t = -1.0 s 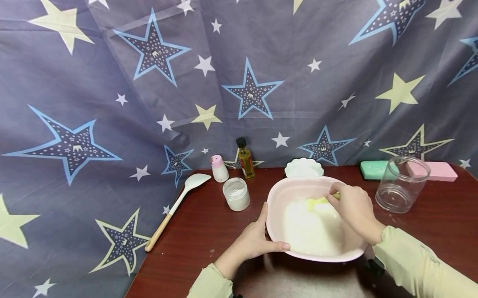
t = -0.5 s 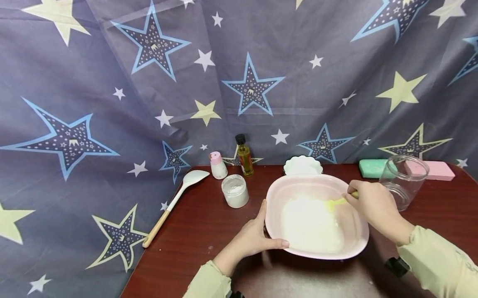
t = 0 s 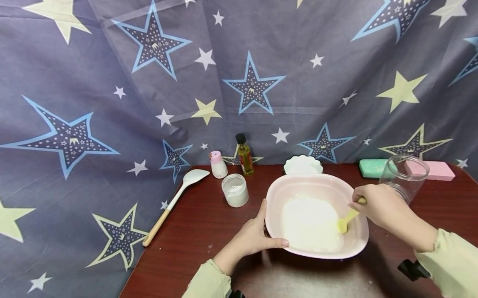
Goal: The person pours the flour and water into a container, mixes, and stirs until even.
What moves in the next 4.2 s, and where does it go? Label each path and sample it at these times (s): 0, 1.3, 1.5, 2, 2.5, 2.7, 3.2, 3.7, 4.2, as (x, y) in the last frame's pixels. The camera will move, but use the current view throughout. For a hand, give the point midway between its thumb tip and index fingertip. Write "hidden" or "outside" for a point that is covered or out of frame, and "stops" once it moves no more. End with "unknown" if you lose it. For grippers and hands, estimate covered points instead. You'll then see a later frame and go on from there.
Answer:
yellow plastic spoon: (350, 216) (313, 226) (306, 223) (307, 209) (319, 200) (327, 200) (344, 208) (352, 222) (335, 229)
right hand: (346, 205) (314, 216) (309, 213) (311, 202) (323, 195) (329, 195) (344, 201) (349, 210) (331, 217)

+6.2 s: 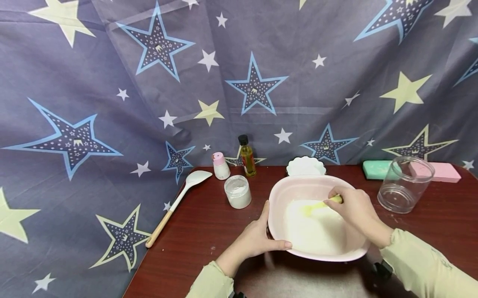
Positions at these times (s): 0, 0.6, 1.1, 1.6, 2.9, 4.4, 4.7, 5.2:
yellow plastic spoon: (321, 205) (343, 208) (352, 219) (335, 232) (325, 203) (346, 229) (333, 231) (318, 219)
right hand: (322, 200) (343, 201) (348, 206) (332, 220) (327, 199) (340, 220) (330, 222) (320, 211)

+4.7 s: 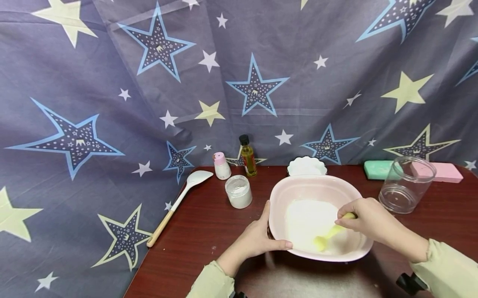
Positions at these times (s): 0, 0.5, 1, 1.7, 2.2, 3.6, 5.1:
yellow plastic spoon: (334, 231) (319, 219) (323, 206) (347, 206) (355, 223) (312, 212) (355, 214)
right hand: (331, 222) (320, 211) (325, 202) (346, 200) (350, 215) (314, 205) (350, 206)

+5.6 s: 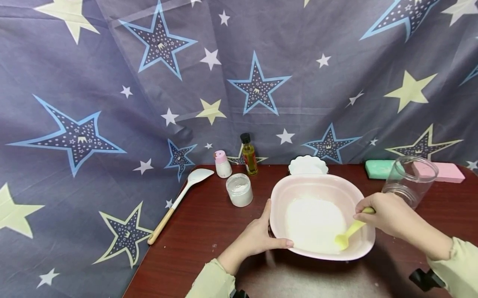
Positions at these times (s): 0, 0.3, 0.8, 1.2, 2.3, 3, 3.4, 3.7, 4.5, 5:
yellow plastic spoon: (354, 228) (343, 228) (323, 223) (312, 217) (340, 203) (354, 227) (338, 232) (325, 231) (313, 211) (324, 205)
right hand: (349, 217) (338, 218) (322, 212) (312, 208) (340, 200) (351, 217) (335, 222) (324, 222) (315, 204) (326, 199)

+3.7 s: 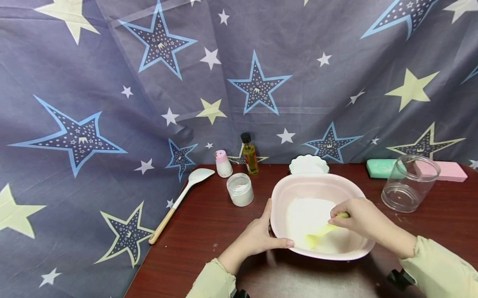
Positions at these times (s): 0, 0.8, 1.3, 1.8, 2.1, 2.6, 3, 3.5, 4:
yellow plastic spoon: (326, 230) (314, 210) (325, 204) (346, 204) (357, 212) (353, 233) (342, 232) (343, 219) hidden
right hand: (325, 221) (316, 204) (327, 198) (348, 197) (358, 204) (351, 222) (343, 223) (346, 212) unknown

